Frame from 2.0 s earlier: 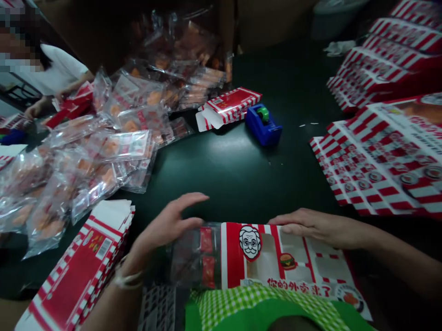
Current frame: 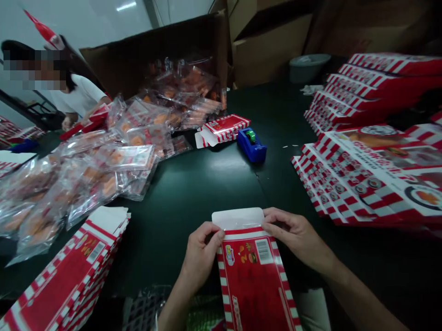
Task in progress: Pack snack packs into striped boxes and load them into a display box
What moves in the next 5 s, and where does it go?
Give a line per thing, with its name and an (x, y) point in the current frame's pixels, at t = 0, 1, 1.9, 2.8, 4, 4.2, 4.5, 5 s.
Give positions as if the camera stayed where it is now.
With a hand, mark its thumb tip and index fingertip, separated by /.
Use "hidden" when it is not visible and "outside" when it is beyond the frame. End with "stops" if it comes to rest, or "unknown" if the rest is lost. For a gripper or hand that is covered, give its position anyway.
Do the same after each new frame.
red and white striped snack box: (254, 274) (259, 266) (258, 272) (235, 240) (230, 239) (231, 256) (236, 227) (270, 249)
left hand: (223, 233)/(223, 241) (237, 214)/(235, 212) (231, 223)/(233, 216) (216, 218)/(217, 224) (215, 214)/(215, 221) (206, 209)/(205, 212) (219, 242)/(234, 244) (246, 274)/(264, 280)
right hand: (264, 226)/(268, 235) (259, 214)/(258, 209) (281, 240)/(269, 228) (258, 163)/(261, 155) (258, 153)/(257, 155) (255, 150)/(255, 153) (301, 224)/(308, 247) (270, 256)/(259, 254)

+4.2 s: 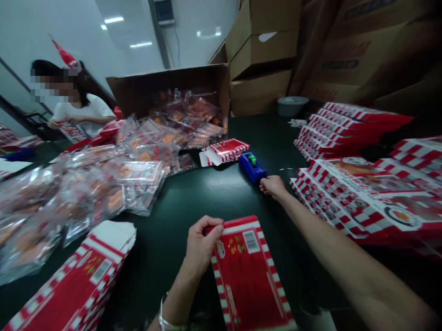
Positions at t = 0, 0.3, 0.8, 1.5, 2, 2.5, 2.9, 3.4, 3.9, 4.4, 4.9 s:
red and white striped snack box: (249, 274) (261, 239) (288, 261) (272, 254) (283, 265) (304, 262) (295, 250) (302, 256) (248, 263) (233, 236) (234, 234)
left hand: (222, 226)/(219, 229) (245, 254)/(261, 254) (272, 286)/(290, 289) (253, 248)/(257, 241) (259, 252)/(270, 252) (292, 284)/(304, 284) (271, 258)/(283, 259) (296, 280)/(310, 282) (223, 222)/(217, 219) (217, 215)/(215, 221) (218, 213)/(215, 219)
right hand: (257, 173)/(257, 176) (317, 234)/(323, 256) (290, 268)/(275, 271) (293, 255)/(274, 244) (354, 296)/(348, 303) (303, 269)/(303, 272) (386, 325)/outside (298, 263)/(290, 260) (275, 177)/(273, 179) (260, 160)/(259, 161) (255, 172)/(254, 173)

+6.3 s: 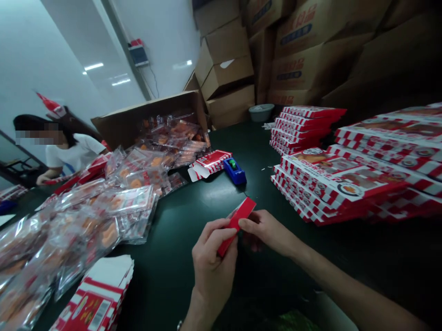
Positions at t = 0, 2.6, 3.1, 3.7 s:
red and white striped snack box: (238, 223) hidden (308, 163) (308, 163)
red and white striped snack box: (212, 160) (243, 223) (279, 256) (275, 262)
clear plastic snack pack: hidden (146, 202) (216, 236) (209, 294)
left hand: (230, 235)/(238, 233) (157, 197)/(160, 190) (176, 228)/(173, 213) (210, 272)/(215, 247)
right hand: (232, 222)/(235, 230) (245, 231)/(230, 218) (304, 274)/(281, 249) (301, 274)/(281, 256)

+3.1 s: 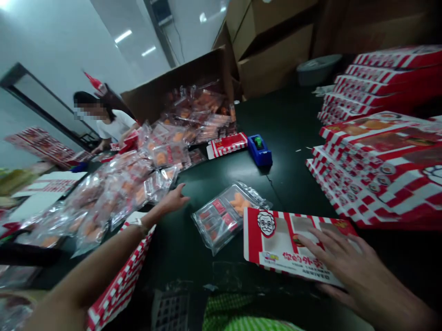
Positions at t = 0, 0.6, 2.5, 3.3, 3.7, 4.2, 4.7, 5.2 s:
red and white striped snack box: (298, 244) (288, 244) (268, 237) (280, 232) (282, 229) (274, 226) (268, 232) (259, 227)
clear plastic snack pack: (228, 213) (214, 259) (190, 234) (195, 225) (207, 259) (213, 257) (213, 252) (206, 243)
left hand: (191, 200)/(189, 187) (215, 243)/(224, 223) (194, 215)/(192, 201) (197, 218)/(193, 216) (205, 244)/(206, 237) (215, 241)/(220, 219) (227, 234)/(237, 230) (199, 210)/(201, 202)
right hand: (321, 269)/(298, 239) (317, 268)/(296, 247) (300, 249)/(282, 242) (304, 253)/(290, 243) (304, 255)/(290, 238) (290, 247)/(276, 234) (290, 248)/(272, 237) (280, 245)/(265, 232)

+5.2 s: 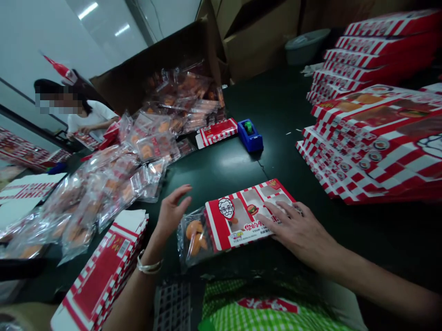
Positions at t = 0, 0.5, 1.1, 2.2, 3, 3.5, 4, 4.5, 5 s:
red and white striped snack box: (253, 214) (237, 219) (245, 216) (269, 266) (283, 283) (282, 277) (282, 283) (289, 284) (267, 262)
left hand: (191, 203)/(193, 194) (210, 227)/(200, 216) (212, 214)/(208, 207) (234, 221)/(233, 218) (262, 223)/(257, 222) (260, 222)/(268, 223) (259, 238)/(267, 224) (260, 239)/(260, 236) (247, 229)/(255, 232)
right hand: (274, 229)/(259, 218) (265, 207)/(259, 190) (251, 234)/(231, 217) (280, 219)/(274, 219) (288, 228)/(290, 227) (288, 225)/(280, 226) (308, 251)/(290, 235) (314, 250)/(299, 238) (280, 231)/(264, 230)

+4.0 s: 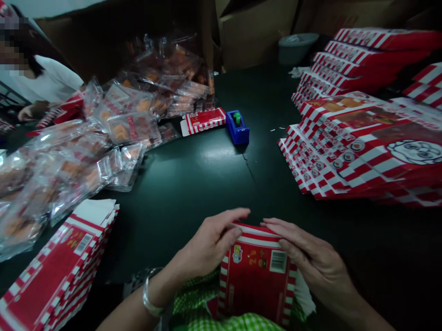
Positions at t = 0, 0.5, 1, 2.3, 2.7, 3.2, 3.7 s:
red and white striped snack box: (258, 274) (264, 273) (244, 253) (229, 224) (233, 254) (238, 259) (237, 254)
left hand: (240, 231)/(249, 217) (240, 231)/(240, 228) (228, 221)/(235, 223) (211, 213)/(217, 213) (209, 211)/(214, 208) (214, 220)/(218, 211) (213, 216)/(219, 212)
right hand: (283, 241)/(269, 227) (288, 241)/(276, 230) (260, 223)/(244, 222) (247, 136)/(245, 138) (244, 142)/(243, 145) (252, 199)/(255, 192) (255, 203)/(258, 195)

